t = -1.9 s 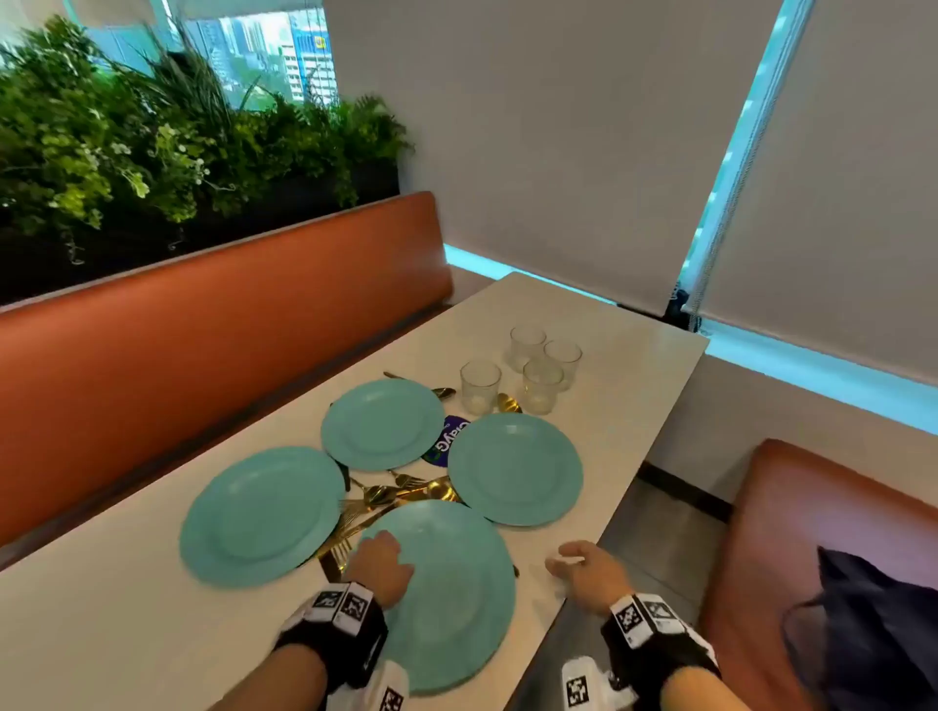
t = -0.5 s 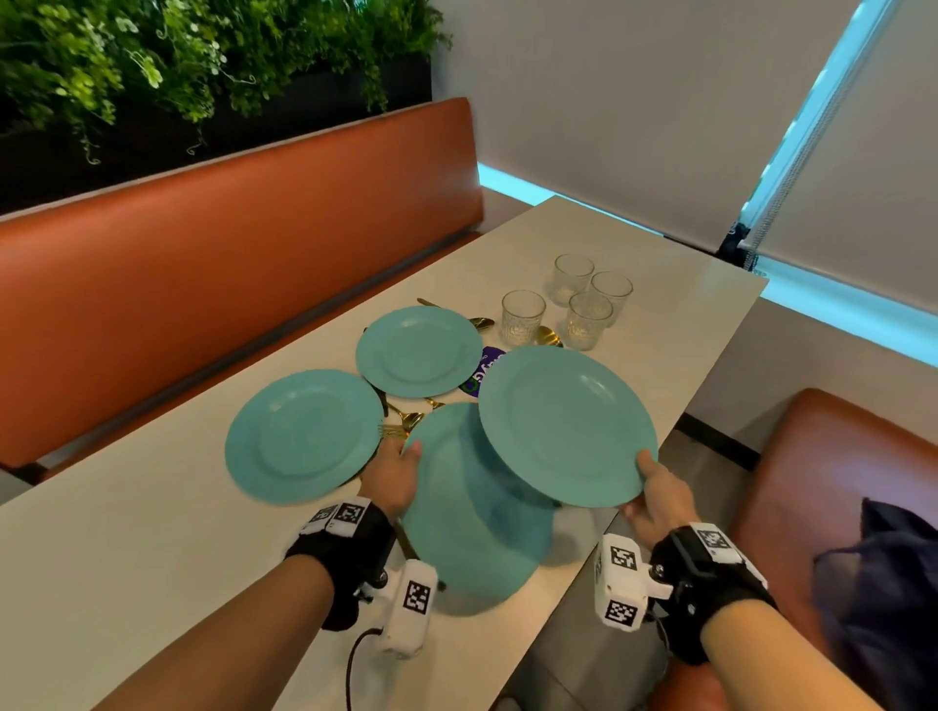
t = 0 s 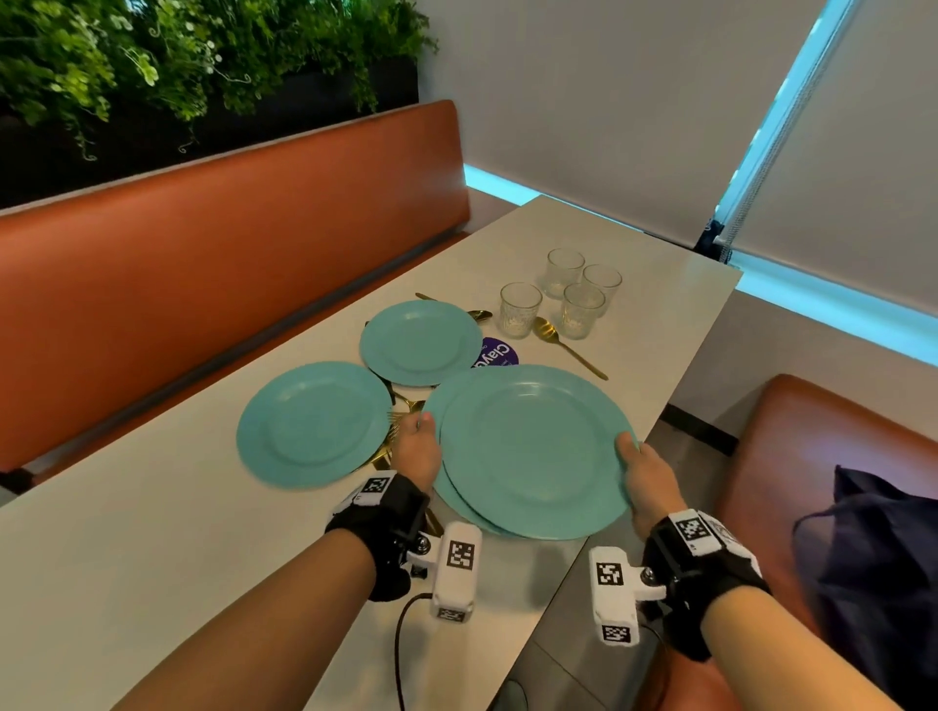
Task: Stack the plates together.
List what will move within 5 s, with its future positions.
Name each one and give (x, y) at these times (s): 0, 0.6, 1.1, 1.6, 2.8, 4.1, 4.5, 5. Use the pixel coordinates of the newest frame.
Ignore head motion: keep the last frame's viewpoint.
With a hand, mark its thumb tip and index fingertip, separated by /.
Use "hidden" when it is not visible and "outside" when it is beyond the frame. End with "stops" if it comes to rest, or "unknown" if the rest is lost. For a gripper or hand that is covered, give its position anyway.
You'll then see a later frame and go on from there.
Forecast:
teal plate: (457, 491) (500, 436) (529, 425) (517, 431) hidden hidden hidden hidden
teal plate: (538, 450) (504, 425) (529, 411) (515, 418) hidden hidden hidden hidden
teal plate: (315, 424) (315, 424) (315, 424) (304, 418) (425, 405) (375, 352) (434, 386) (435, 451)
left hand: (426, 413)/(437, 416) (401, 371)/(428, 405) (286, 467)/(237, 482) (262, 449)/(260, 462) (334, 375)/(363, 379) (303, 349)/(306, 355) (351, 370)/(346, 361) (363, 438)/(352, 430)
right hand: (619, 431)/(604, 438) (585, 415)/(570, 412) (612, 405)/(595, 401) (600, 407)/(583, 405) (496, 386)/(485, 375) (505, 326)/(496, 333) (520, 373)/(508, 381) (523, 439)/(510, 448)

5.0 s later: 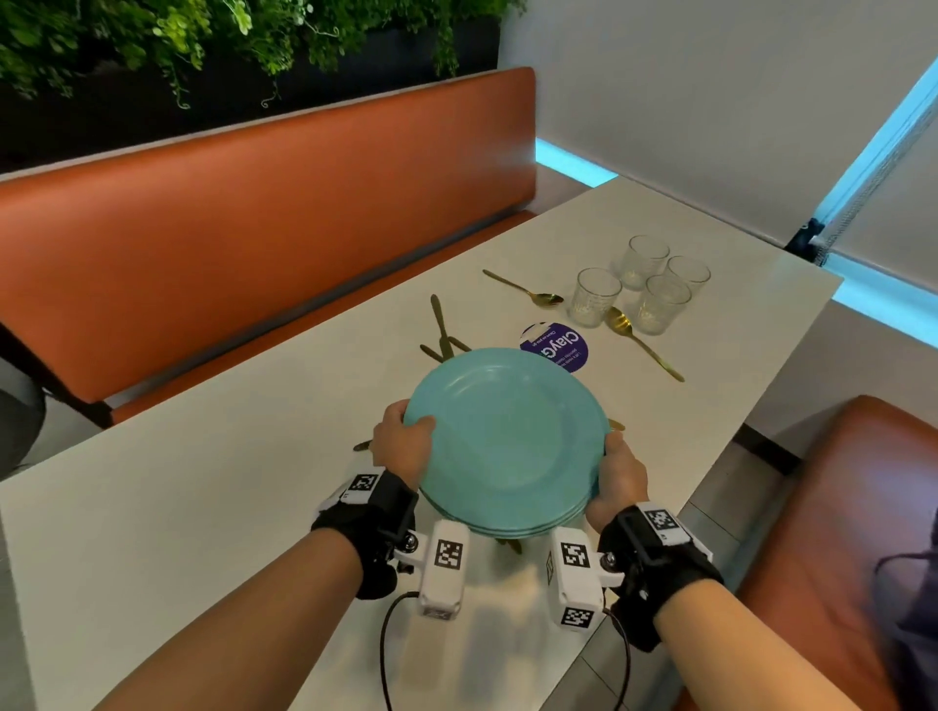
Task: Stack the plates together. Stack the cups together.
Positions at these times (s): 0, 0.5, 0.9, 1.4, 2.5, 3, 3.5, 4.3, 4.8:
teal plate: (506, 437) (412, 458) (266, 507) (201, 527) (151, 489) (142, 492) (136, 494) (131, 500) (131, 500)
left hand: (438, 414)/(423, 404) (334, 437)/(337, 434) (169, 518)/(182, 512) (104, 568)/(123, 555) (53, 529)/(51, 538) (51, 534)/(29, 536) (40, 541)/(23, 541) (424, 363)/(434, 358) (602, 308)/(553, 297)
right hand: (603, 436)/(584, 443) (488, 449)/(481, 432) (332, 469)/(332, 469) (248, 468)/(267, 485) (214, 408)/(201, 437) (210, 404)/(192, 440) (201, 408)/(198, 444) (562, 371)/(560, 375) (671, 331)/(669, 339)

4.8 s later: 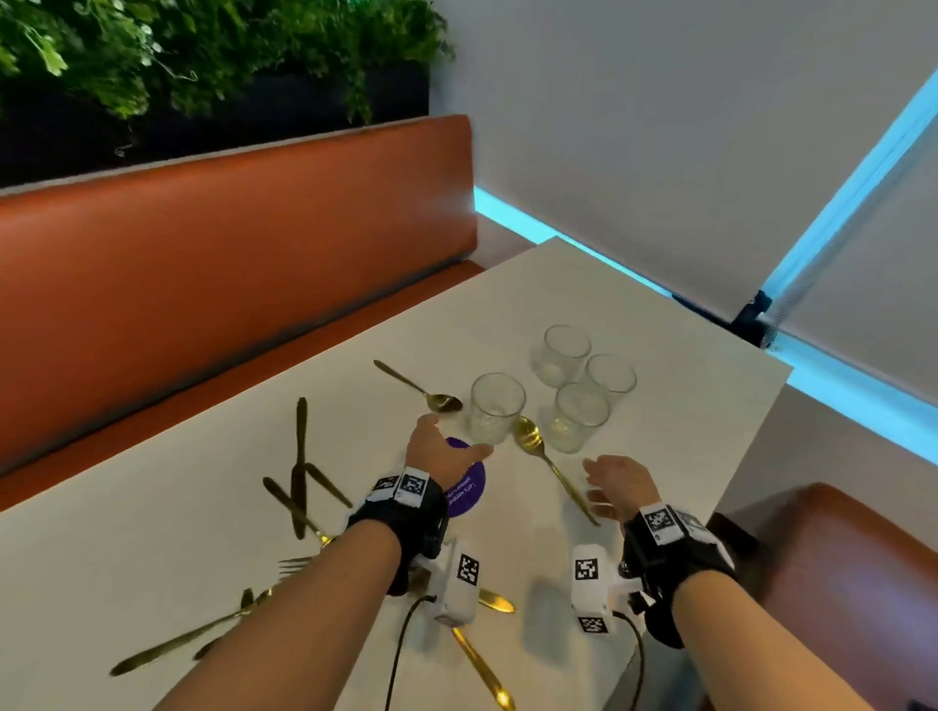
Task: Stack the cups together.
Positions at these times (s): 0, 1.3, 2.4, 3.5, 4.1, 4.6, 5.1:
clear drinking glass: (495, 406) (479, 409) outside outside outside outside outside
clear drinking glass: (577, 416) (581, 408) (268, 709) outside outside outside outside
left hand: (490, 443)/(439, 415) (501, 432)/(461, 400) outside outside outside outside outside
right hand: (583, 464)/(582, 474) (549, 429)/(593, 414) outside/(321, 661) outside outside outside outside

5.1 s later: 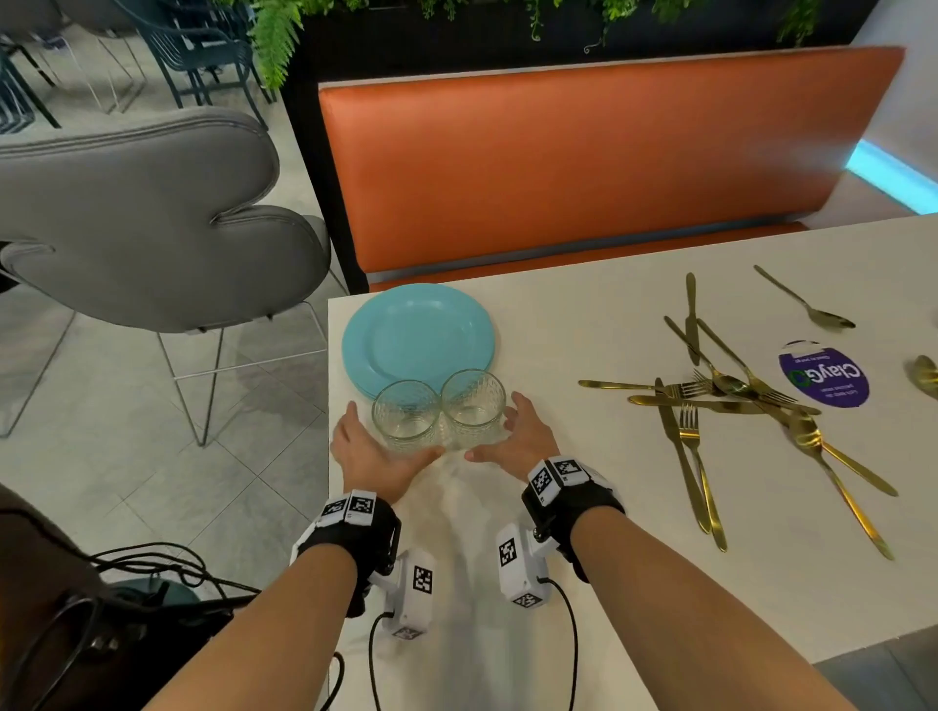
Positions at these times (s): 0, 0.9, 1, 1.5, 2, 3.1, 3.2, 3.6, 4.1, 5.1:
clear drinking glass: outside outside outside outside outside outside (924, 352) (712, 446) (485, 477) (420, 482)
clear drinking glass: outside outside outside outside outside outside outside (822, 472) (627, 465) (499, 474)
left hand: (439, 443)/(353, 405) (844, 339)/(829, 321) (886, 342)/(858, 320) outside/(931, 302) outside outside/(927, 321) outside/(895, 345) (751, 499)/(700, 440) (523, 514)/(468, 466) (450, 520)/(399, 470)
right hand: (463, 454)/(514, 395) (893, 427)/(926, 421) outside outside outside outside outside (771, 490)/(826, 471) (593, 496)/(633, 458) (478, 516)/(515, 459)

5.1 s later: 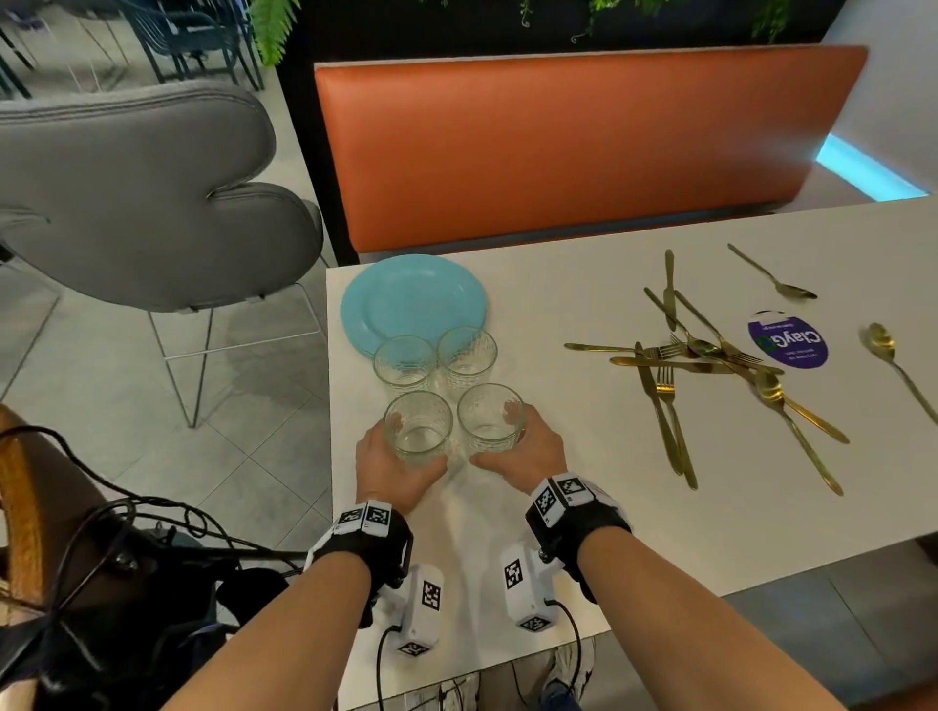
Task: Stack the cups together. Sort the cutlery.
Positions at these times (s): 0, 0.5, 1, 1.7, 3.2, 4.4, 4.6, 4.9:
clear drinking glass: (491, 419) (484, 415) (482, 412) (458, 406) stops
gold fork: (676, 422) (676, 422) (676, 422) (676, 422) (747, 357) (762, 352) (762, 363) (741, 352)
gold spoon: (794, 428) (794, 428) (794, 428) (794, 428) hidden (778, 365) (756, 357) (736, 350)
left hand: (447, 458)/(397, 419) (442, 455)/(392, 416) (444, 451)/(390, 411) (553, 344)/(537, 320) (748, 354)/(762, 371) (763, 345)/(778, 366) (763, 340)/(773, 365) (740, 346)/(754, 352)
right hand: (472, 456)/(506, 408) (463, 451)/(499, 404) (465, 453)/(497, 403) (604, 430)/(608, 407) (728, 360)/(739, 371) (770, 370)/(779, 374) (748, 361)/(757, 365) (732, 356)/(740, 358)

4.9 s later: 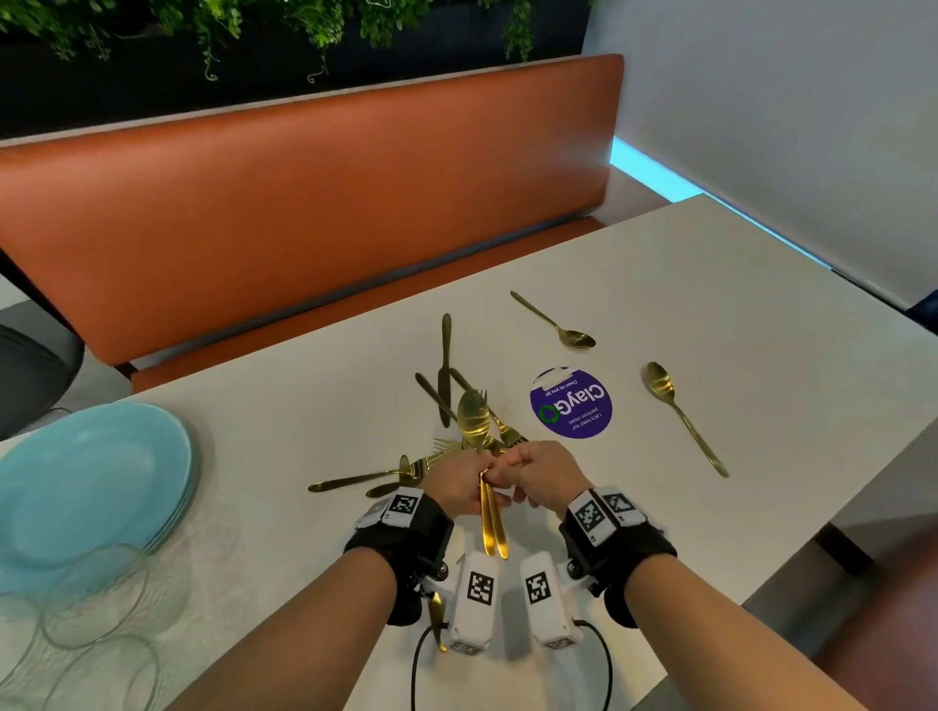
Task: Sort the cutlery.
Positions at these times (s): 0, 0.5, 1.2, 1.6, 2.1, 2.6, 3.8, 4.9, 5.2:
gold fork: (482, 476) (467, 438) (466, 435) (474, 433) (452, 420) (399, 397) hidden hidden hidden
gold spoon: (485, 466) (470, 434) (467, 428) (474, 422) (451, 411) (401, 387) (440, 392) (348, 432) (336, 427)
gold spoon: (682, 415) (675, 403) (654, 409) (502, 418) (454, 414) (409, 386) (449, 392) (361, 433) (349, 429)
gold spoon: (554, 323) (554, 323) (554, 323) (554, 323) (554, 323) (540, 312) (480, 444) (367, 433) (356, 430)
left hand: (494, 455)/(503, 466) (476, 428)/(486, 440) (475, 425)/(489, 433) (487, 406)/(497, 427) (464, 407)/(470, 418) (417, 386)/(422, 391) (455, 396)/(472, 404) (377, 429)/(381, 437) (360, 425)/(368, 432)
right hand: (487, 469)/(492, 474) (687, 431)/(700, 428) (660, 439)/(668, 452) (506, 436)/(504, 447) (472, 421)/(471, 423) (545, 327)/(550, 329) (504, 392)/(492, 400) (469, 398)/(474, 398) (453, 412)/(468, 413)

